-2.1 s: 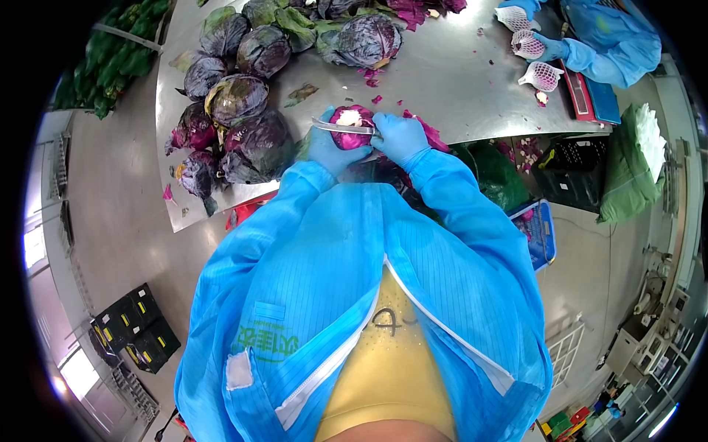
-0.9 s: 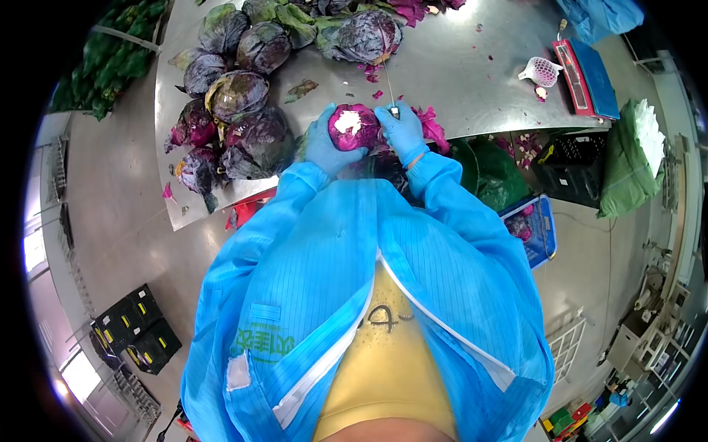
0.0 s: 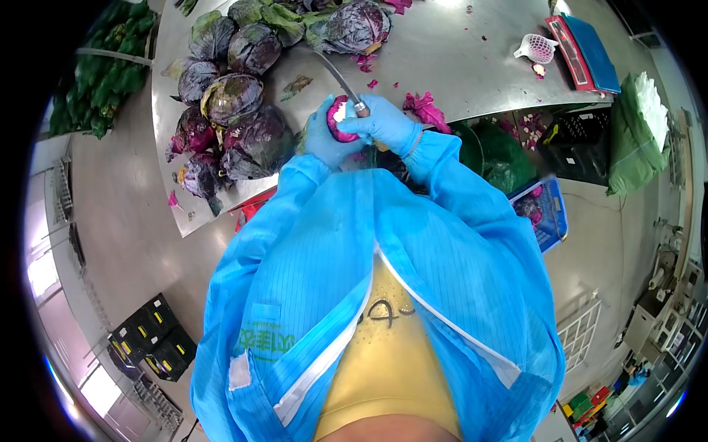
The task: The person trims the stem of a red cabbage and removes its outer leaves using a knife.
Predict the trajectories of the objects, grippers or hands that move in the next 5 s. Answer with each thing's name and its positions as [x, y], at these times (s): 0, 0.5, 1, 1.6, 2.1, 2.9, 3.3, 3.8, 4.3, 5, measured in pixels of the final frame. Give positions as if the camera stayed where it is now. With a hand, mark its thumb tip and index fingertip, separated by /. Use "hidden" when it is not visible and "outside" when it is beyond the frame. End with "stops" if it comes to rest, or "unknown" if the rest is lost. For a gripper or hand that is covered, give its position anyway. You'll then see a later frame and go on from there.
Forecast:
trimmed red cabbage: [344, 119] [341, 117] [346, 117] [339, 118] [359, 125] [346, 125] [351, 125] [358, 121] [362, 125] [338, 128]
knife: [344, 84] [359, 82] [357, 82] [430, 113] [389, 98] [349, 115] [353, 110] [360, 101] [390, 98] [427, 102]
magenta cabbage leaf: hidden hidden hidden hidden hidden hidden hidden hidden [382, 109] [397, 119]
left hand: [363, 142]/[328, 100] [348, 131]/[320, 98] [352, 133]/[326, 98] [321, 126]/[328, 107] [349, 147]/[346, 93] [363, 151]/[328, 108] [366, 152]/[322, 109] [376, 147]/[325, 105] [378, 153]/[326, 109] [347, 143]/[315, 115]
right hand: [340, 127]/[347, 122] [364, 106]/[367, 100] [361, 105]/[372, 101] [422, 130]/[429, 124] [382, 108]/[384, 95] [367, 129]/[371, 108] [370, 124]/[374, 107] [375, 116]/[380, 104] [394, 105]/[389, 112] [405, 123]/[407, 127]

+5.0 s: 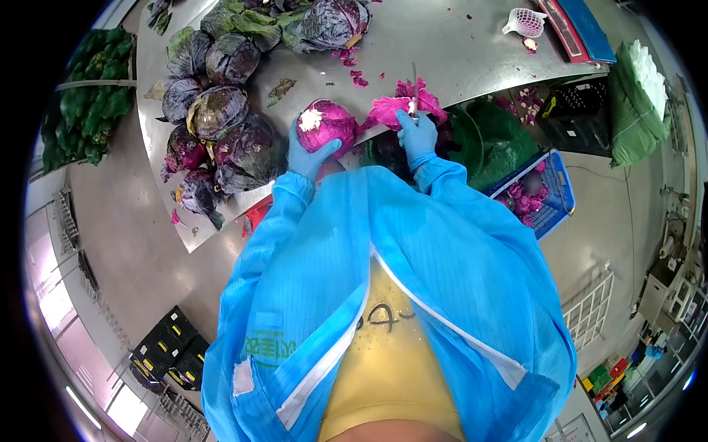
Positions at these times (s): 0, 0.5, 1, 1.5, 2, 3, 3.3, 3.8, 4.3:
trimmed red cabbage: [326, 128] [313, 120] [307, 125] [333, 119] [335, 122] [328, 133] [328, 136] [336, 137] [344, 126]
knife: [415, 91] [380, 113] [369, 120] [367, 117] [368, 135] [358, 115] [345, 98] [377, 75] [348, 121]
left hand: [338, 143]/[302, 118] [322, 115]/[276, 117] [309, 121]/[283, 124] [336, 117]/[315, 113] [333, 124]/[310, 115] [310, 150]/[303, 118] [336, 138]/[305, 119] [343, 148]/[318, 113] [355, 141]/[332, 103]
right hand: [395, 115]/[398, 118] [357, 120]/[381, 84] [359, 119]/[370, 114] [346, 123]/[366, 109] [371, 123]/[376, 113] [346, 125]/[352, 111] [344, 130]/[357, 118] [389, 98]/[395, 85] [370, 132]/[367, 111]

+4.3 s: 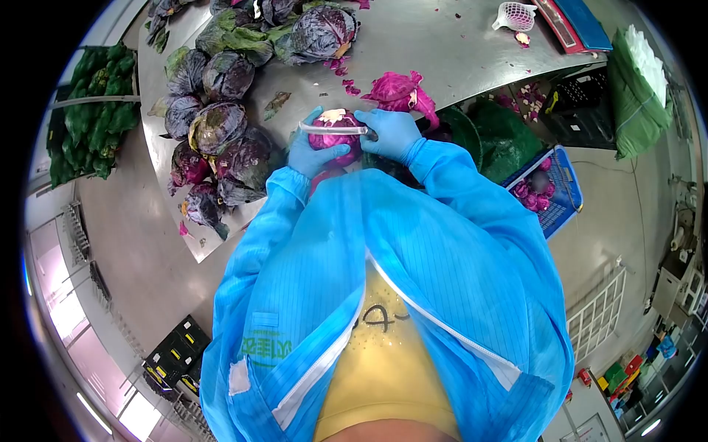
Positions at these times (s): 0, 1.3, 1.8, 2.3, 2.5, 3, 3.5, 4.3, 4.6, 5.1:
trimmed red cabbage: [336, 136] [326, 143] [328, 141] [326, 136] [329, 133] [331, 132] [337, 131] [324, 146] [313, 142] [311, 138]
knife: [340, 130] [337, 125] [327, 133] [321, 121] [324, 120] [335, 113] [340, 100] [383, 87] [378, 100] [411, 86]
curled cabbage leaf with white rib: hidden hidden hidden hidden hidden hidden [314, 126] [336, 122] [324, 130] [346, 122]
left hand: [346, 150]/[324, 114] [341, 165]/[303, 119] [340, 168]/[305, 122] [346, 158]/[324, 123] [346, 157]/[315, 121] [351, 155]/[303, 118] [356, 156]/[308, 115] [339, 168]/[298, 129] [322, 159]/[279, 136] [304, 138]/[293, 141]
right hand: [362, 140]/[358, 119] [351, 144]/[354, 116] [345, 144]/[339, 118] [340, 133]/[339, 113] [339, 129]/[339, 111] [341, 125]/[342, 110] [351, 108]/[355, 104] [360, 113]/[368, 110] [358, 126]/[365, 119] [383, 111]/[389, 115]

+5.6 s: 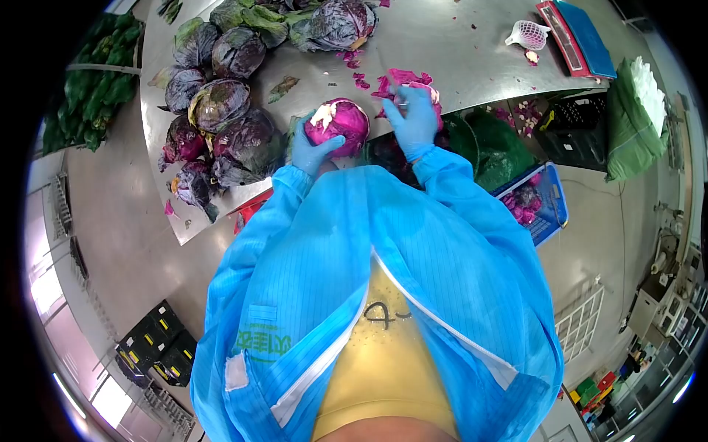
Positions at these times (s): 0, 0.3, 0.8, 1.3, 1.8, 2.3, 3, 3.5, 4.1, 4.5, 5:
trimmed red cabbage: [337, 127] [339, 131] [337, 130] [340, 127] [343, 132] [325, 135] [321, 137] [328, 124] [345, 126] [363, 123] [357, 119]
knife: [400, 99] [372, 99] [380, 104] [396, 87] [374, 113] [387, 102] [380, 82] [345, 104] [380, 103] [401, 100] [365, 105]
curled cabbage leaf with white rib: [425, 97] [440, 107] stops
left hand: [342, 139]/[320, 114] [347, 150]/[319, 113] [338, 140]/[319, 113] [311, 120]/[339, 114] [314, 124]/[343, 118] [323, 132]/[346, 125] [301, 123]/[348, 119] [308, 120]/[329, 115] [344, 161]/[323, 148] [365, 154]/[350, 94] [365, 148]/[337, 96]
right hand: [381, 106]/[396, 92] [361, 111]/[363, 115] [379, 113]/[384, 113] [386, 113]/[400, 96] [376, 129]/[381, 124] [372, 113]/[379, 87] [374, 107]/[384, 92] [343, 140]/[354, 118] [369, 114]/[371, 99] [389, 104]/[394, 91] [378, 127]/[381, 104]

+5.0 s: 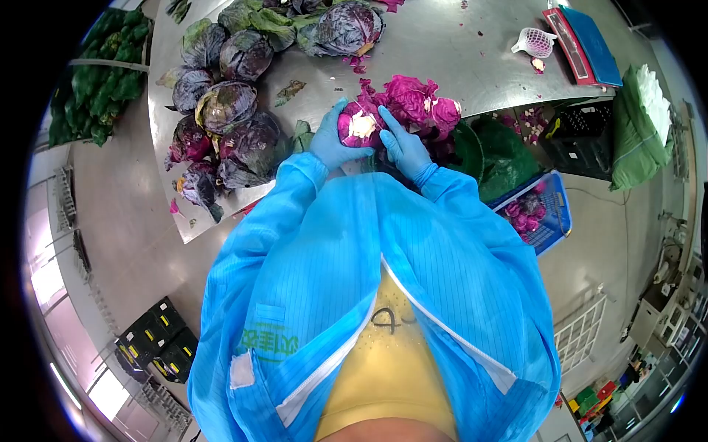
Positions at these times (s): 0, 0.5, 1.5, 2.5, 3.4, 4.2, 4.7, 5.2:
trimmed red cabbage: [362, 125] [362, 122] [366, 116] [360, 134] [345, 132] [333, 123] [348, 134] [357, 138]
knife: [371, 110] [357, 100] [371, 94] [409, 92] [390, 120] [411, 95] [409, 115] [387, 98]
magenta cabbage leaf: hidden hidden hidden [389, 104] [409, 100] [409, 100] hidden hidden
left hand: [369, 153]/[343, 102] [370, 150]/[341, 101] [380, 143]/[341, 99] [366, 163]/[339, 109] [356, 156]/[324, 113] [338, 131]/[319, 107] [343, 144]/[334, 116] [359, 164]/[341, 109]
right hand: [382, 133]/[386, 110] [378, 123]/[380, 105] [382, 115]/[385, 95] [395, 101]/[400, 103] [378, 130]/[391, 104] [395, 124]/[407, 114] [399, 117]/[401, 113] [378, 121]/[379, 123]

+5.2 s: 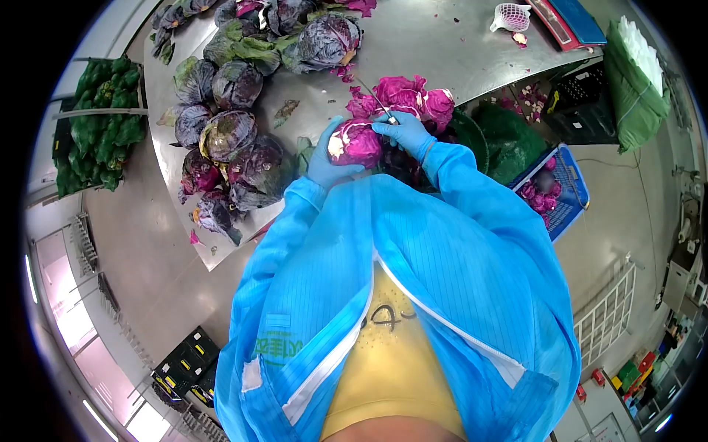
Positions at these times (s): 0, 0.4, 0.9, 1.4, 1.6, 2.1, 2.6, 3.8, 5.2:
trimmed red cabbage: [355, 145] [346, 147] [334, 145] [341, 150] [336, 150] [332, 149] [342, 143] stops
knife: [377, 101] [371, 117] [404, 90] [373, 104] [371, 104] [384, 94] [385, 96] [368, 118] [351, 113]
magenta cabbage leaf: hidden hidden hidden hidden hidden [371, 141] [385, 122] hidden hidden
left hand: [361, 170]/[335, 119] [358, 146]/[304, 140] [312, 143]/[333, 136] [316, 156]/[333, 137] [328, 170]/[322, 120] [336, 179]/[320, 119] [355, 169]/[321, 118] [359, 164]/[324, 123] [365, 167]/[318, 129]
right hand: [373, 125]/[375, 126] [373, 134]/[377, 129] [398, 111]/[409, 92] [372, 130]/[369, 121] [371, 135]/[367, 128] [378, 126]/[384, 125] [384, 128]/[387, 113] [369, 156]/[377, 125] [355, 155]/[358, 130]

